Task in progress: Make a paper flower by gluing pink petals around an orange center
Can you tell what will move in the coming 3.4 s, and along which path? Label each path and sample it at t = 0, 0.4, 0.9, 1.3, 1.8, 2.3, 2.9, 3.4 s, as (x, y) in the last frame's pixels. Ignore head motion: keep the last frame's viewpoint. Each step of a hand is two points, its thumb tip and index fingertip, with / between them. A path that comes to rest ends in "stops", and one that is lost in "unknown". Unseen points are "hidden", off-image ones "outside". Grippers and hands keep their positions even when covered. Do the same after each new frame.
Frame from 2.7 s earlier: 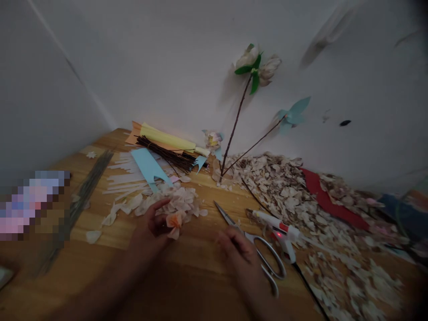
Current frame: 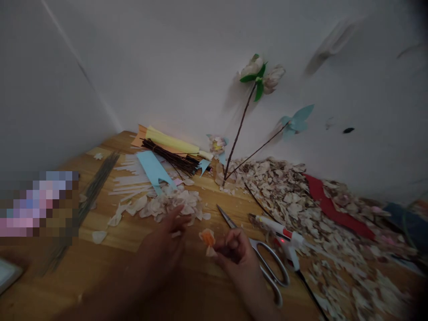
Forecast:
paper flower with orange center: (209, 240) (197, 250) stops
pale pink petal: hidden hidden hidden hidden hidden hidden (183, 211) (189, 236)
left hand: (180, 236)/(182, 206) (164, 209)/(165, 198) (164, 207)/(168, 200) (161, 205)/(160, 191) (160, 210)/(162, 192) (166, 216)/(170, 199) (177, 220)/(179, 203) (182, 227)/(186, 217)
right hand: (211, 253)/(228, 247) (211, 255)/(210, 250) (234, 239)/(235, 246) (274, 290)/(267, 279) (209, 231)/(204, 225) (196, 224)/(193, 218) (192, 230)/(195, 205) (188, 241)/(193, 216)

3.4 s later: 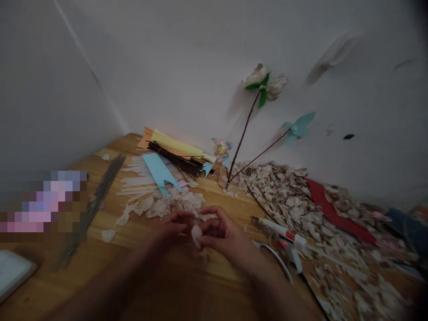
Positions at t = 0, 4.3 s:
left hand: (189, 227)/(193, 218) (199, 234)/(196, 219)

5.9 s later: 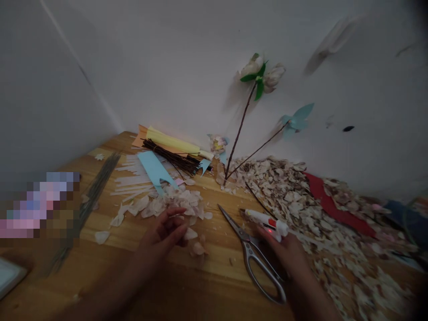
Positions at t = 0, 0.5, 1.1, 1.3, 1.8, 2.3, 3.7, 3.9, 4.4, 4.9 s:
paper flower with orange center: (198, 249) (198, 249) (197, 250) (207, 245) (219, 236) (220, 244) (218, 228) (215, 228) (215, 237) (214, 240)
pale pink petal: (191, 234) (188, 231) (186, 229) (183, 226) (180, 223) (182, 225) (191, 237) (191, 238) (192, 239) (194, 242)
white hot glue gun: (268, 221) (264, 217) (259, 212) stops
left hand: (187, 224)/(185, 211) (184, 220)/(183, 208) (184, 220)/(181, 209) (182, 217)/(178, 206) (179, 214)/(177, 205) (180, 218)/(179, 207) (191, 227)/(188, 221) (192, 227)/(188, 222) stops

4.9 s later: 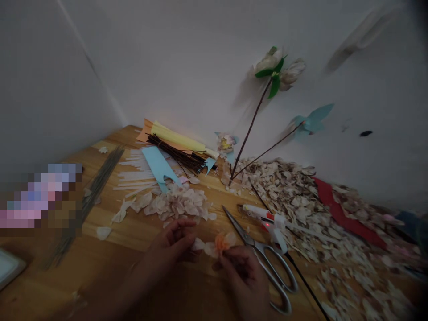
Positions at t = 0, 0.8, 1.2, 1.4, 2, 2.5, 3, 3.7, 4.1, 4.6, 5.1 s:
paper flower with orange center: (221, 244) (223, 253) (223, 258) (222, 266) (217, 273) (216, 268) (217, 260) (224, 253) (225, 250) (228, 244) (229, 241)
pale pink petal: (199, 244) (198, 244) (200, 251) (202, 255) (205, 264) (207, 260) (206, 246) (213, 242) (213, 242) (217, 237) (218, 234)
left hand: (199, 233)/(194, 225) (199, 233)/(193, 226) (200, 238)/(196, 230) (206, 243)/(198, 230) (208, 251)/(204, 235) (207, 251)/(206, 234) (208, 262)/(200, 221) (212, 282)/(201, 224) (204, 255)/(200, 222) (219, 281)/(223, 262) (220, 285)/(223, 262)

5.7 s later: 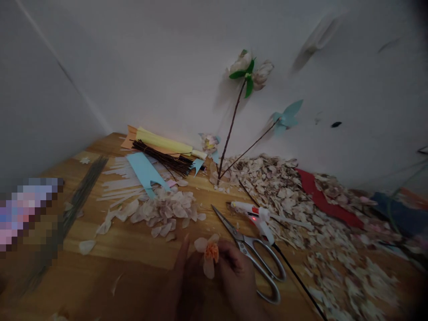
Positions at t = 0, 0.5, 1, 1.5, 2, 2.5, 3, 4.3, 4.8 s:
paper flower with orange center: (211, 251) (203, 258) (197, 255) (200, 255) (208, 245) (198, 254) stops
pale pink petal: (201, 244) (193, 253) (190, 250) (195, 247) (200, 245) hidden hidden hidden hidden
left hand: (196, 271)/(201, 252) (187, 274)/(181, 220) (171, 246)/(179, 217) (154, 228)/(167, 207) (157, 212)/(160, 198) (162, 223)/(169, 203) (182, 226)/(190, 209) (194, 247)/(190, 226) (196, 247)/(192, 225)
right hand: (214, 254)/(208, 249) (210, 254)/(202, 254) (212, 252)/(203, 253) (209, 249)/(199, 244) (215, 246)/(207, 232) (213, 243)/(210, 231) (235, 232)/(231, 239) (200, 239)/(208, 234) (258, 226)/(270, 219)

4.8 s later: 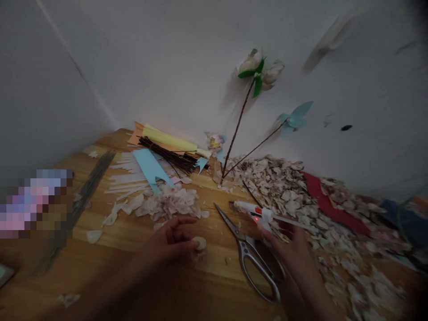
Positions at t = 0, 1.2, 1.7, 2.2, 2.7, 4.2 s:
pale pink petal: (199, 243) (195, 238) (195, 240) (195, 239) (196, 239) (196, 233)
white hot glue gun: (255, 210) (256, 247) (257, 246) (258, 246) (257, 247) (262, 219)
left hand: (199, 243)/(195, 221) (194, 237)/(193, 216) (194, 240)/(195, 218) (195, 240)/(194, 218) (194, 240)/(194, 218) (193, 236)/(193, 214)
right hand: (261, 226)/(274, 220) (245, 262)/(238, 256) unknown

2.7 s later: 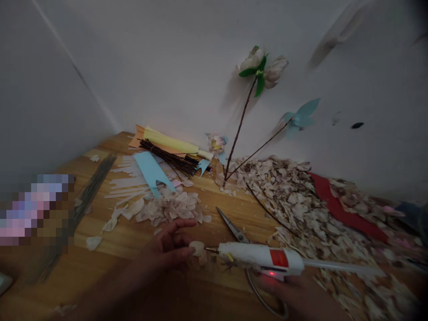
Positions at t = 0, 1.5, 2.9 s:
paper flower with orange center: (201, 258) (201, 258) (222, 245)
pale pink petal: (197, 248) (197, 241) (189, 234)
white hot glue gun: (262, 257) (268, 224) (268, 226)
left hand: (194, 249)/(195, 224) (193, 245)/(193, 220) (188, 237)/(186, 216)
right hand: (252, 274)/(241, 265) (259, 231)/(258, 225) (220, 260)/(231, 241)

